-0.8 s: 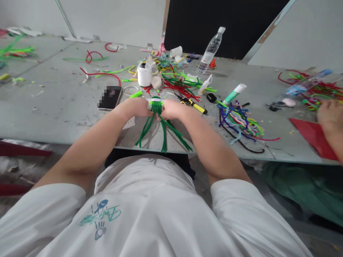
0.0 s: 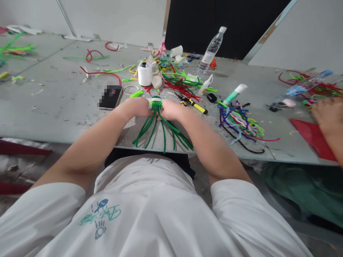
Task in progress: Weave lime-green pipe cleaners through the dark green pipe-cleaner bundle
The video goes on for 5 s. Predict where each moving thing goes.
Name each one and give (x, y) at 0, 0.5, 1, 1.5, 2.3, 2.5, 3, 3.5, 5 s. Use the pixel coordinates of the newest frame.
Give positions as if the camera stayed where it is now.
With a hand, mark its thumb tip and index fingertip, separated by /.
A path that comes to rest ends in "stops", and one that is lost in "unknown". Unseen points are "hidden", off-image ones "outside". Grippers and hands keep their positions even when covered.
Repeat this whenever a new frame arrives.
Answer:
left hand: (151, 115)/(145, 112) (152, 114)/(145, 111) (151, 116)/(146, 112) (153, 116)/(146, 112) (155, 115)/(146, 111) (154, 115)/(146, 111) (155, 116)/(146, 113) (155, 117)/(147, 113) (158, 117)/(148, 114)

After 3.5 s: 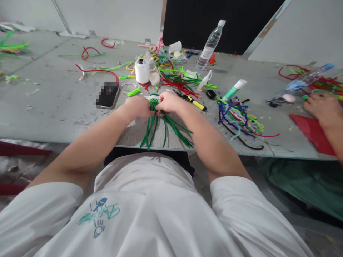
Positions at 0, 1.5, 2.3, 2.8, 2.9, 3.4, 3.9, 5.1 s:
right hand: (158, 111)/(156, 109) (162, 114)/(160, 113) (163, 114)/(160, 114) (160, 115)/(160, 115) (161, 113)/(162, 115) (162, 112)/(162, 105) (159, 115)/(162, 111) (158, 115)/(163, 104)

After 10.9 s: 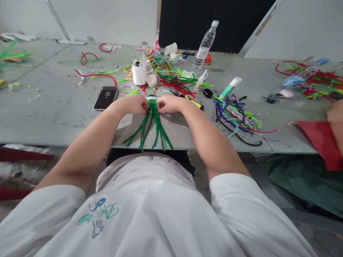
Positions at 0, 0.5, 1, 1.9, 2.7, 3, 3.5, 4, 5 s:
left hand: (143, 113)/(145, 113) (145, 112)/(145, 114) (145, 106)/(146, 107) (146, 107)/(146, 107) stops
right hand: (160, 113)/(157, 114) (158, 114)/(156, 114) (157, 108)/(156, 109) (157, 106)/(156, 108) (152, 107)/(153, 102) (153, 106)/(153, 102) (153, 106)/(153, 102) (149, 105)/(152, 103) (158, 107)/(154, 106)

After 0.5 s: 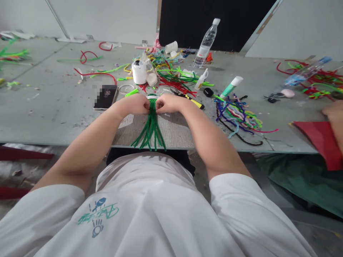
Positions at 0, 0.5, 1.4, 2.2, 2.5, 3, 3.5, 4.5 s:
left hand: (145, 112)/(145, 113) (145, 106)/(146, 106) stops
right hand: (158, 113)/(156, 114) (157, 107)/(156, 109) (158, 106)/(156, 107) (152, 107)/(153, 102) (153, 105)/(154, 101) (153, 105)/(153, 101) (149, 104)/(152, 102) (158, 106)/(154, 105)

